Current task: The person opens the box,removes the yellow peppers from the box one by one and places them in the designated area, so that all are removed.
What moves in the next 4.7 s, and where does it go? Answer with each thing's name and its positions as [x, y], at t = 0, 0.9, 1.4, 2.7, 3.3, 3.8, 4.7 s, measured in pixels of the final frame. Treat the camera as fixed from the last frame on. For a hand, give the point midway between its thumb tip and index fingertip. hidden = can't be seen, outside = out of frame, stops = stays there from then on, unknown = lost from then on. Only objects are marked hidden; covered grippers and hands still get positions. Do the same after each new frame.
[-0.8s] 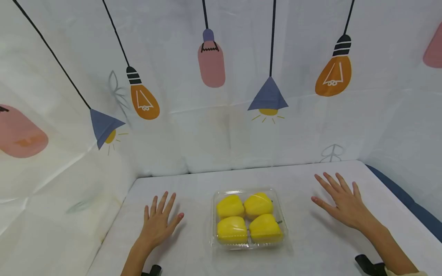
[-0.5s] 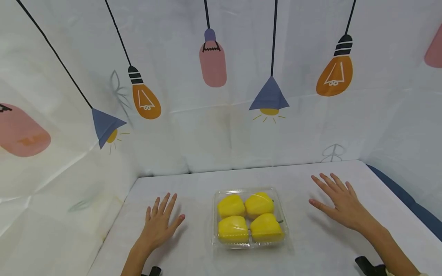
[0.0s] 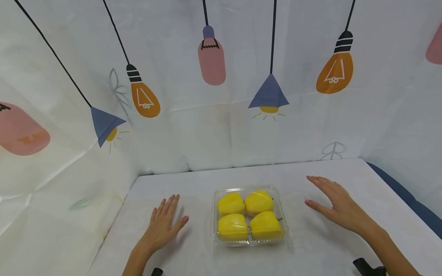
left hand: [181, 209] [192, 213] [199, 219] [211, 234] stops
right hand: [311, 193] [298, 207] [293, 216] [288, 226] stops

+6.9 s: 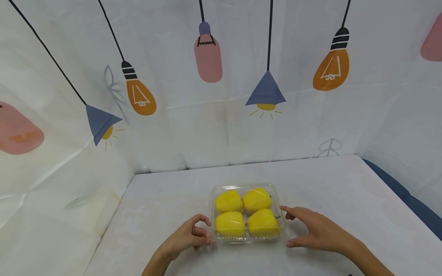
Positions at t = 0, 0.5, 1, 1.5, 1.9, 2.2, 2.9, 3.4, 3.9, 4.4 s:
clear plastic box lid: [246, 212] [246, 212] [246, 210] [246, 210] [247, 209] [247, 208] [247, 207] [248, 203] [248, 192] [245, 176]
right hand: [286, 229] [291, 242] [290, 242] [290, 240] [291, 239] [291, 239] [292, 235] [296, 229] [297, 207] [288, 179]

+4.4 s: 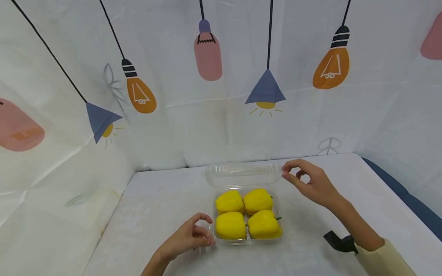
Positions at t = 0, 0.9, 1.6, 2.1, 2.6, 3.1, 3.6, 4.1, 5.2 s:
clear plastic box lid: [244, 174] [241, 162] [241, 161] [241, 164] [242, 167] stops
right hand: [288, 177] [276, 169] [272, 175] [272, 178] [272, 180] [273, 181] [277, 180] [279, 188] [284, 212]

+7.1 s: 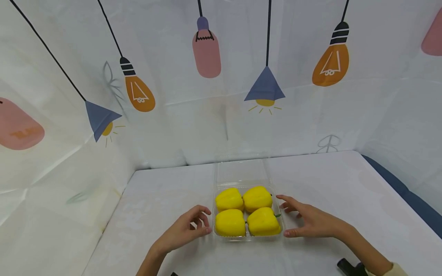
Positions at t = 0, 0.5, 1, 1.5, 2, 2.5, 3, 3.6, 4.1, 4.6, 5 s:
yellow bell pepper: [230, 223] [230, 223] [230, 223] [230, 223] [230, 223] [231, 223] [231, 223] [230, 222] [230, 220] [227, 218] [216, 209]
left hand: [210, 225] [220, 224] [230, 224] [233, 224] [234, 224] [234, 225] [234, 225] [233, 223] [229, 218] [224, 212] [212, 206]

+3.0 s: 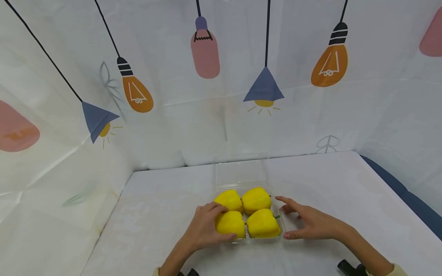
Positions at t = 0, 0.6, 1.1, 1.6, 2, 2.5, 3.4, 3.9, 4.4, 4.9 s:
yellow bell pepper: [230, 225] [229, 224] [229, 222] [226, 219] [215, 211] [199, 204] [194, 206] [196, 208] stops
left hand: [234, 226] [233, 224] [229, 220] [223, 214] [211, 208] [197, 202] [191, 204] [193, 206] stops

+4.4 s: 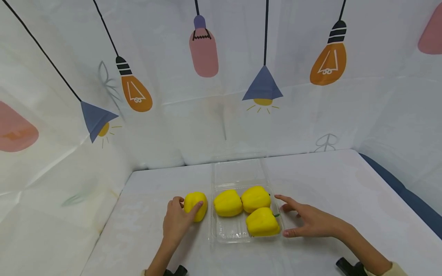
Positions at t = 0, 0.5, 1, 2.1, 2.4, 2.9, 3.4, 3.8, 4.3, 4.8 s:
left hand: [192, 205] [195, 205] [211, 210] [246, 219] [252, 219] [260, 223] [265, 223] [266, 224] [266, 223] [265, 220]

